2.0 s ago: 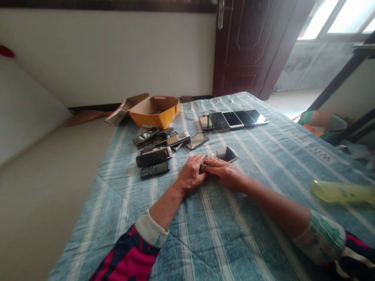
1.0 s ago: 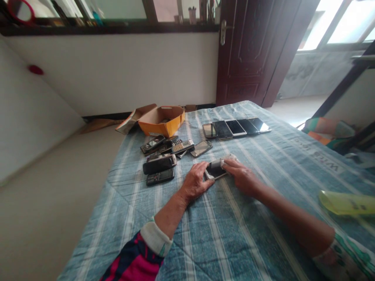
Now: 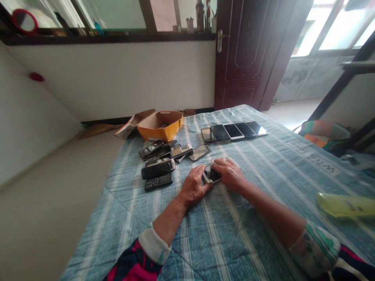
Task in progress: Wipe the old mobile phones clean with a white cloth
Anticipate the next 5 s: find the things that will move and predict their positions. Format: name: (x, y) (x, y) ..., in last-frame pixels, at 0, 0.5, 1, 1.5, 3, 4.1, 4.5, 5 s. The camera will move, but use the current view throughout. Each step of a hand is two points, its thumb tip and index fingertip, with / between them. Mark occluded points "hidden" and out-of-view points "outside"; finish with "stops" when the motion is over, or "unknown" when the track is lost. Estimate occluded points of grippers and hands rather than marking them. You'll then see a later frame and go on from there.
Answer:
white cloth: (216, 163) (207, 172) (209, 167) (208, 170) (210, 168) (229, 165) (225, 162) (227, 160)
right hand: (219, 170)/(210, 170) (215, 180)/(205, 180) (210, 180)/(201, 181) (209, 184)/(199, 183) (214, 176)/(207, 177) (234, 177)/(223, 171) (231, 173)/(220, 170) (232, 166)/(223, 163)

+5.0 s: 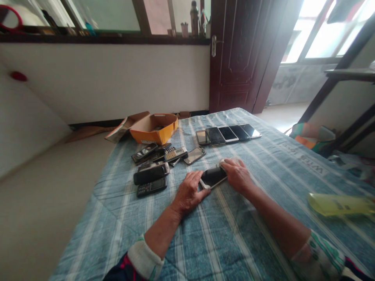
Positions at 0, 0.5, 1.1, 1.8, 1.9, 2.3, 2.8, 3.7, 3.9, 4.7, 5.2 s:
white smartphone: (214, 176) (214, 174) (211, 163) (211, 163) (210, 165) (214, 172) (214, 171) (218, 176) (217, 176) (219, 178) (222, 183)
white cloth: (222, 163) (220, 164) (216, 153) (219, 151) (210, 158) (215, 168) (210, 169) hidden hidden (229, 171) (221, 177)
left hand: (208, 190)/(206, 173) (210, 186)/(208, 176) (201, 171)/(203, 175) (201, 170)/(203, 173) (201, 171)/(204, 174) (210, 184)/(208, 176) (211, 184)/(205, 170) (211, 185)/(217, 169) (210, 184)/(213, 167) (215, 185)/(216, 182) (216, 186)/(216, 185)
right hand: (227, 169)/(218, 167) (225, 169)/(216, 168) (221, 159)/(212, 157) (221, 159)/(214, 157) (216, 165)/(207, 163) (218, 172)/(210, 174) (216, 175)/(208, 174) (227, 162)/(222, 166) (223, 166)/(220, 171) (232, 169)/(225, 172) (227, 176)/(218, 181)

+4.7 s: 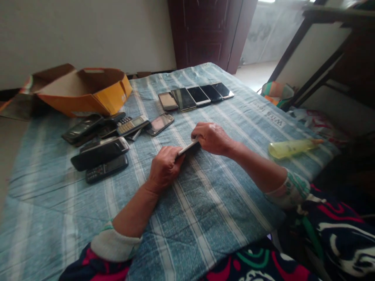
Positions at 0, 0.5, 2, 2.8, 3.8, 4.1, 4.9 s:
white smartphone: (188, 148) (191, 152) (194, 153) (191, 152) (189, 146) (163, 148) (175, 133)
white cloth: (197, 138) (190, 146) (187, 146) (197, 145) (171, 153) (165, 142) (182, 119)
left hand: (183, 155)/(185, 152) (185, 156)/(185, 155) (180, 159)/(186, 154) (175, 160)/(185, 157) (175, 156)/(174, 159) (166, 148)/(166, 151) (179, 136)/(180, 135)
right hand: (201, 136)/(194, 141) (195, 144)/(187, 151) (193, 150)/(188, 154) (201, 148)/(192, 148) (174, 158)/(165, 156) (170, 145)/(157, 142) (187, 136)/(172, 128)

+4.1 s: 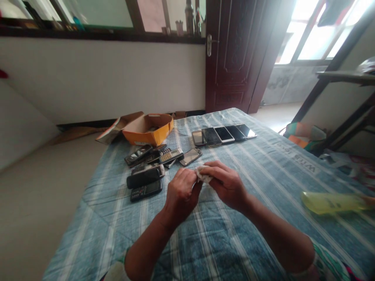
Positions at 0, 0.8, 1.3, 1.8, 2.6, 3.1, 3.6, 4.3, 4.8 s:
white smartphone: (199, 179) (210, 167) (213, 166) (205, 170) (190, 183) (193, 181) (207, 178) (211, 165) (200, 172)
white cloth: (203, 175) (218, 157) (224, 157) (216, 166) (209, 171) (211, 173) (212, 173) (225, 160) (212, 173)
left hand: (201, 179)/(201, 182) (212, 170)/(213, 169) (215, 168)/(213, 169) (202, 174)/(199, 175) (183, 195)/(178, 198) (186, 186)/(186, 186) (205, 174)/(206, 181) (213, 159)/(214, 157) (200, 177)/(199, 175)
right hand: (207, 178)/(198, 174) (221, 172)/(210, 164) (231, 165)/(220, 155) (217, 167)/(211, 160) (210, 166)/(204, 165) (211, 166)/(206, 168) (211, 167)/(207, 168) (226, 151)/(221, 150) (215, 170)/(208, 167)

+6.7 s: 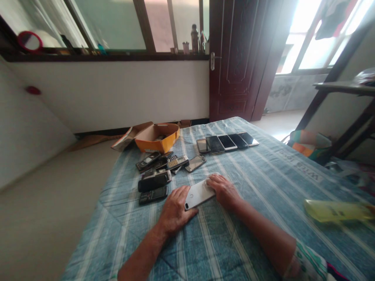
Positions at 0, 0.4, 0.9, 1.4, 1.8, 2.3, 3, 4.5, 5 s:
white smartphone: (200, 194) (203, 191) (209, 188) (211, 188) (215, 194) (214, 195) (210, 191) stops
white cloth: (209, 184) (216, 180) (212, 193) (217, 192) (217, 207) (219, 187) (204, 198) (206, 192) (202, 181)
left hand: (194, 208)/(192, 189) (192, 207)/(194, 184) (194, 195)/(194, 178) (195, 190)/(202, 173) (203, 198)/(208, 191) (223, 214)/(212, 196) (204, 212)/(207, 194) (212, 215)/(204, 198) (214, 208)/(205, 201)
right hand: (213, 186)/(205, 185) (221, 182)/(211, 179) (213, 203)/(209, 201) (218, 200)/(214, 196) (220, 217)/(216, 211) (225, 190)/(222, 193) (213, 205)/(204, 203) (210, 197)/(203, 194) (206, 186)/(202, 187)

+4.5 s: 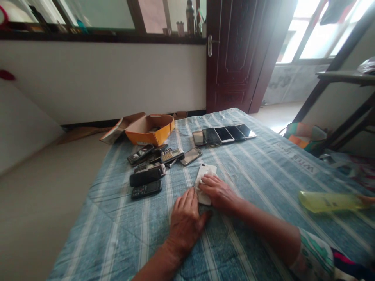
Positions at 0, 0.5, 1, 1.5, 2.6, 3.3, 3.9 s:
white smartphone: (205, 183) (204, 185) (207, 178) (210, 176) (213, 172) stops
white cloth: (200, 186) (197, 174) (205, 174) (208, 167) (205, 180) (212, 174) (203, 179)
left hand: (207, 209)/(199, 192) (209, 202)/(200, 194) (208, 196)/(202, 192) (210, 192)/(205, 189) (211, 191)/(207, 186) (209, 193)/(206, 187) (206, 194)/(207, 187)
right hand: (205, 191)/(198, 187) (201, 179)/(197, 180) (206, 183)/(203, 183) (210, 176)/(205, 172) (212, 183)/(203, 185) (215, 180)/(209, 175) (206, 189)/(200, 182)

